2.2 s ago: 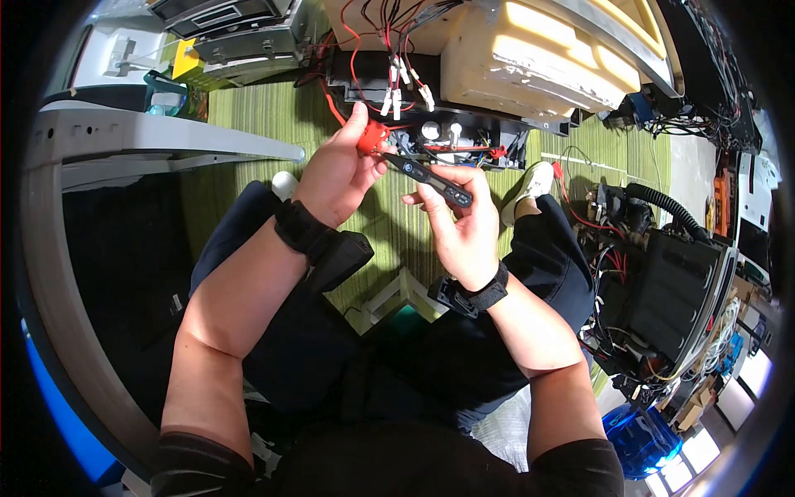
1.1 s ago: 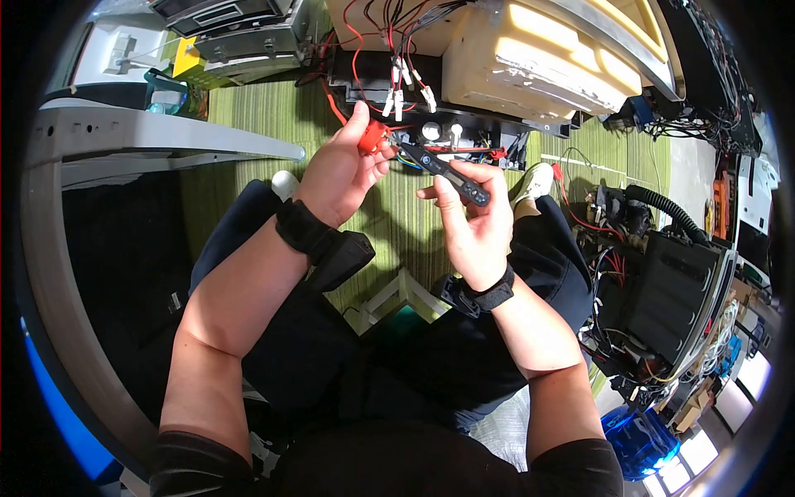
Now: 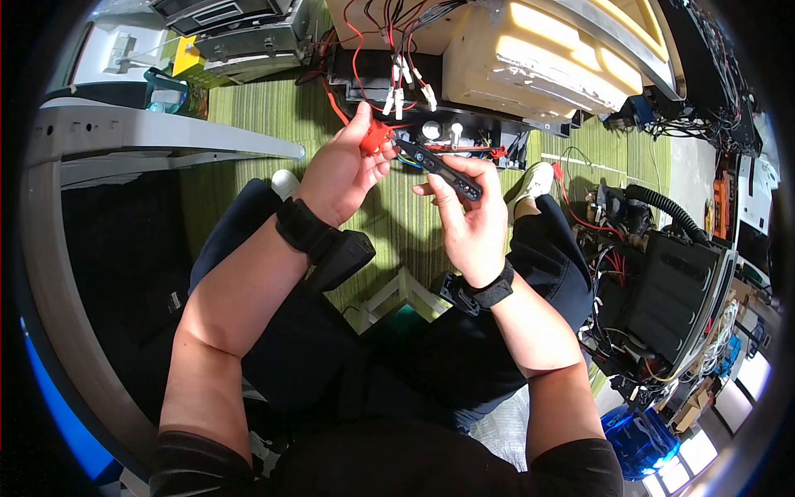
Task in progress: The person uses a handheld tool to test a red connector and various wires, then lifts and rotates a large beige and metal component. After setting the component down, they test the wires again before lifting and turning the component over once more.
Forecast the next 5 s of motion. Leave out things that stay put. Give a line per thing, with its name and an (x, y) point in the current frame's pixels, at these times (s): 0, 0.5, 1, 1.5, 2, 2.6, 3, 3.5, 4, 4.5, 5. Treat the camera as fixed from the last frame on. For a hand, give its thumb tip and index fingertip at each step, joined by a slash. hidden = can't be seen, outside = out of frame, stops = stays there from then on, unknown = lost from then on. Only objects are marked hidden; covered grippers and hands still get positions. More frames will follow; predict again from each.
black voltage tester pen: (440, 169) (442, 168) (440, 171) (440, 171) (437, 178) (492, 203) (548, 206) (565, 211) (568, 207) (556, 214) (562, 220)
red power connector: (376, 137) (376, 137) (376, 137) (376, 138) (375, 145) (357, 157) (380, 149) (394, 147) stops
left hand: (363, 104)/(380, 128) (363, 104)/(379, 126) (361, 104)/(380, 126) (362, 104)/(379, 126) (366, 112)/(380, 132) (363, 153)/(367, 162) (387, 147)/(382, 155) (386, 128)/(378, 144) (387, 134)/(386, 135) (384, 181)/(383, 179) (428, 178)/(432, 167)
right hand: (434, 182)/(446, 163) (437, 181)/(448, 162) (435, 180)/(447, 164) (434, 181)/(447, 163) (433, 190)/(446, 171) (487, 213)/(497, 199) (544, 216)/(555, 203) (558, 221)/(571, 210) (562, 219)/(575, 205) (548, 224)/(559, 208) (556, 219)/(565, 210)

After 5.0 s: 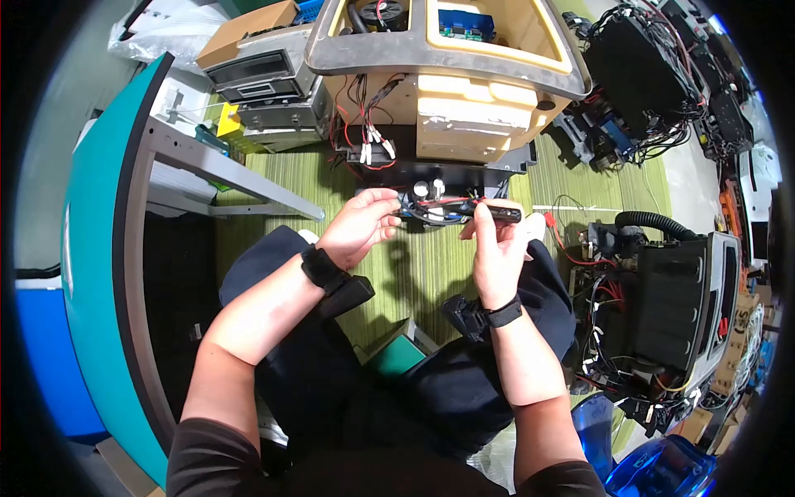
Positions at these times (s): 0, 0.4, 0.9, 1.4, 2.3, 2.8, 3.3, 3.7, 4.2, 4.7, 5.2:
black voltage tester pen: (482, 211) (456, 187) (455, 169) (474, 181) (483, 183) (484, 186) (487, 184) (495, 183) (504, 181) (497, 181) (491, 183)
left hand: (392, 202)/(396, 196) (365, 158)/(351, 151) (390, 149)/(385, 139) (408, 148)/(413, 147) (421, 132)/(410, 110) (418, 125)/(413, 111) (423, 131)/(419, 122) (429, 131)/(426, 124) (432, 146)/(430, 142) (414, 148)/(410, 147) (426, 135)/(424, 128)
right hand: (476, 211)/(484, 204) (458, 184)/(460, 178) (456, 165)/(461, 163) (473, 178)/(477, 172) (487, 176)/(486, 175) stops

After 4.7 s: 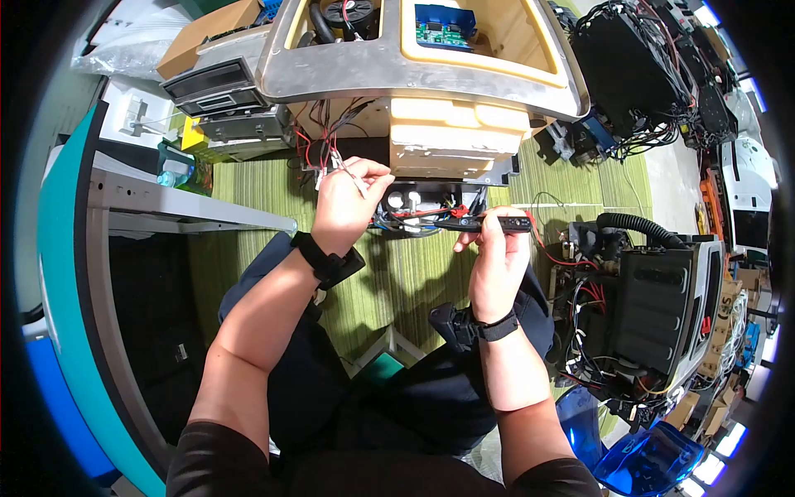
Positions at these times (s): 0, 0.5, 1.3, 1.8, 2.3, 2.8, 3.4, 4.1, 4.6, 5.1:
black voltage tester pen: (483, 224) (476, 225) (483, 225) (479, 223) (478, 222) (476, 222) (453, 221) (439, 222) (431, 219) (417, 216)
left hand: (388, 177)/(384, 175) (402, 166)/(399, 158) (399, 174)/(397, 169) (401, 185)/(400, 185) (405, 185)/(391, 212) (408, 207)/(402, 216) (394, 206)/(383, 222) (384, 216)/(373, 221) (377, 216)/(366, 226) (358, 222)/(343, 222)

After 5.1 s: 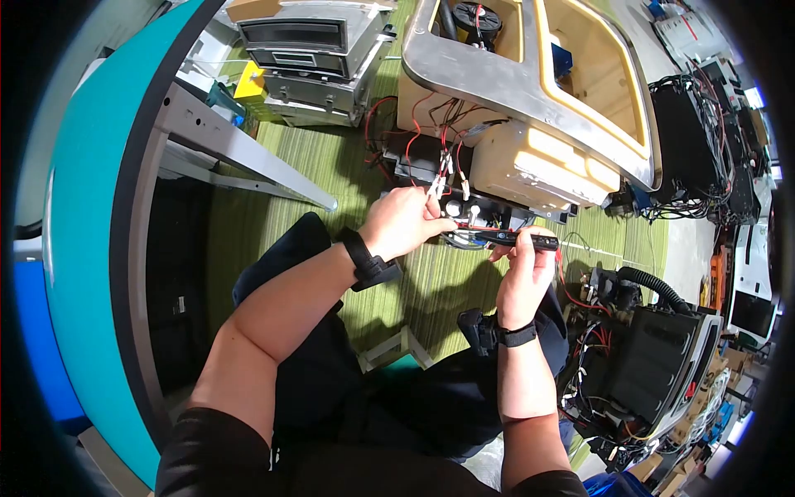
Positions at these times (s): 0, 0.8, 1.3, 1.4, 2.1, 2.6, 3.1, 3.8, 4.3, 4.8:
black voltage tester pen: (515, 239) (526, 267) (606, 285) (634, 265) (663, 154) (663, 153) (666, 177) (662, 235) (652, 274) (623, 355)
large beige machine with metal top: (528, 112) (528, 112) (532, 92) (533, 97) (528, 96) (549, 113) (560, 132) (582, 167) (586, 184) (583, 192)
left hand: (444, 226)/(427, 221) (384, 69)/(375, 64) (420, 58)/(407, 29) (422, 60)/(412, 28) (421, 66)/(417, 39) (416, 61)/(421, 57) (423, 55)/(424, 59) (384, 100)/(397, 95) (396, 204)/(393, 216) (402, 182)/(407, 184)
right hand: (523, 233)/(523, 231) (549, 248)/(531, 257) (628, 269)/(605, 279) (657, 245)/(630, 227) (657, 153)/(646, 144) (663, 155)/(647, 156) (664, 179)/(651, 186) (659, 240)/(646, 245) (648, 278)/(638, 281) (618, 357)/(612, 361)

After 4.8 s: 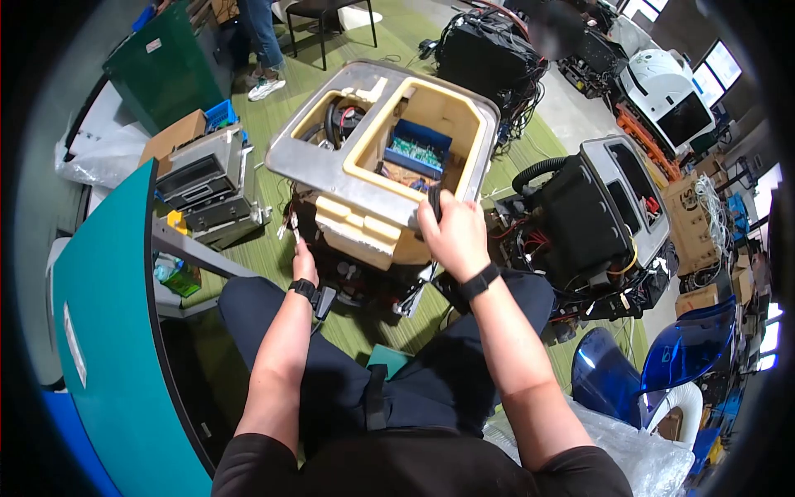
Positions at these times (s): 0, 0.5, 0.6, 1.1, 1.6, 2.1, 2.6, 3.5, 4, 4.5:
black voltage tester pen: (435, 203) (442, 237) (448, 235) (466, 195) (483, 184) (477, 196) (565, 215) hidden hidden hidden
large beige machine with metal top: (383, 159) (391, 173) (391, 171) (412, 158) (433, 145) (436, 149) (474, 158) (464, 161) (443, 166) (422, 188)
left hand: (297, 237)/(306, 240) (308, 237)/(315, 235) (313, 237)/(318, 236) (344, 199)/(329, 201) (363, 180)/(343, 179) (354, 191)/(355, 184) (322, 214)/(302, 211) (432, 205)/(405, 183) (415, 210)/(387, 192) (357, 232)/(344, 208)
right hand: (424, 204)/(439, 214) (429, 239)/(429, 220) (434, 237)/(434, 217) (455, 197)/(448, 183) (473, 185)/(468, 174) (464, 196)/(467, 182) (567, 201)/(551, 187) (549, 161)/(538, 165) (541, 170)/(537, 165) (561, 242)/(559, 234)

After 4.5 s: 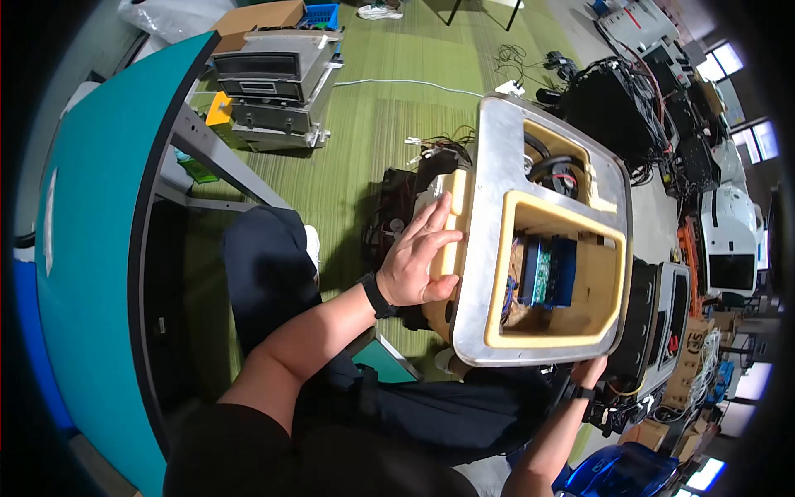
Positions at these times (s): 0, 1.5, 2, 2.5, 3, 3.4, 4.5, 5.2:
large beige machine with metal top: (528, 236) (460, 269) (509, 282) (488, 272) (544, 299) (541, 307) (478, 275) (487, 282)
left hand: (459, 275)/(456, 233) (285, 313)/(315, 246) (257, 266)/(297, 225) (281, 301)/(308, 256) (332, 320)/(339, 277) (323, 314)/(339, 280) (340, 335)/(317, 287) (349, 336)/(332, 310)
right hand: (597, 343)/(598, 333) (538, 410)/(527, 399) (542, 402)/(532, 408) (613, 263)/(600, 256) (605, 232)/(592, 224) (614, 242)/(600, 234) (614, 244)/(594, 228) (632, 217)/(620, 223)

